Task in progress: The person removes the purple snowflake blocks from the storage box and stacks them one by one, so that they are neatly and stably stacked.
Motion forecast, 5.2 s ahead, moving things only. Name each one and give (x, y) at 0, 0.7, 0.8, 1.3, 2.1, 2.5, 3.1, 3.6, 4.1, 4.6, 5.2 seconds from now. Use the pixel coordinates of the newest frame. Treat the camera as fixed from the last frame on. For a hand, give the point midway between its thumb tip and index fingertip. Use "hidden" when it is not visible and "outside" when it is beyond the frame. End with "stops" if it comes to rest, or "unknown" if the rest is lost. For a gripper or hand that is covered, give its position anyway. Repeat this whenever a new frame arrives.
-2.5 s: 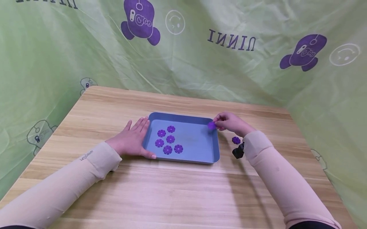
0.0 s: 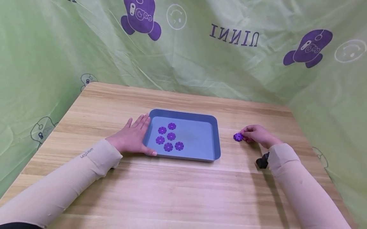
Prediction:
right hand: (242, 135) (242, 136) (241, 136) (241, 135) (231, 123) (219, 118) (198, 117) (182, 119) (173, 122) (171, 126) (174, 127)

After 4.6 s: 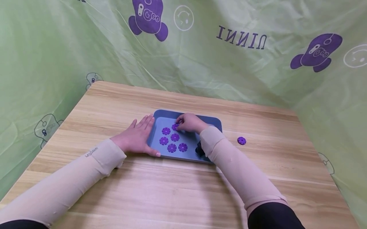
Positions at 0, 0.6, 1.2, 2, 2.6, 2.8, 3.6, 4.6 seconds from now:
purple snowflake block: (175, 127) (177, 128) (184, 127) (198, 121) (208, 122) (212, 121) (227, 122) (243, 128)
right hand: (176, 127) (178, 128) (186, 124) (200, 120) (211, 119) (215, 119) (230, 121) (247, 128)

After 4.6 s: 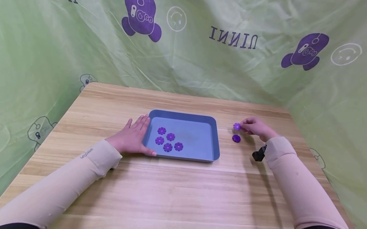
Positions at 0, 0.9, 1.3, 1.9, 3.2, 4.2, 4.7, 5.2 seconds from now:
purple snowflake block: (237, 127) (239, 135) (239, 137) stops
right hand: (241, 126) (242, 135) (242, 137) (242, 136) (242, 135) (209, 121) (190, 130) (182, 139)

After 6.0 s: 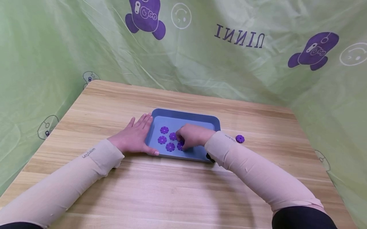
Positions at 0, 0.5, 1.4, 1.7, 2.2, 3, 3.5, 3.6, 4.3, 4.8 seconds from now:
purple snowflake block: (181, 146) (182, 146) (197, 131) (205, 131) (219, 130) (237, 128) (243, 132) (243, 133) (241, 136) (241, 136)
right hand: (181, 147) (184, 143) (200, 129) (207, 129) (221, 128) (241, 127) (247, 132) (246, 132) (245, 135) (245, 135)

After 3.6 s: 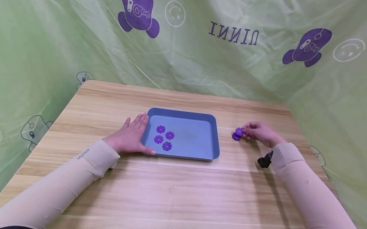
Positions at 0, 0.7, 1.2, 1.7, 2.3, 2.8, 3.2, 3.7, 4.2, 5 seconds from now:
right hand: (243, 131) (242, 133) (242, 134) (242, 134) (242, 135) (242, 135) (239, 129) (225, 122) (209, 119) (181, 123)

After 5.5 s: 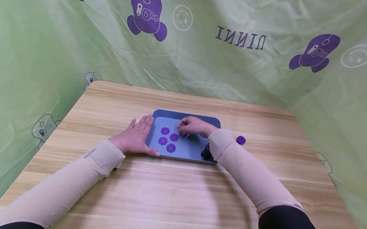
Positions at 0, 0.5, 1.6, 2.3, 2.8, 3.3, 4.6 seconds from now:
purple snowflake block: (174, 137) (174, 137) (176, 136) (185, 133) (192, 132) (201, 126) (222, 127)
right hand: (178, 130) (176, 133) (177, 135) (186, 131) (193, 130) (204, 124) (225, 126)

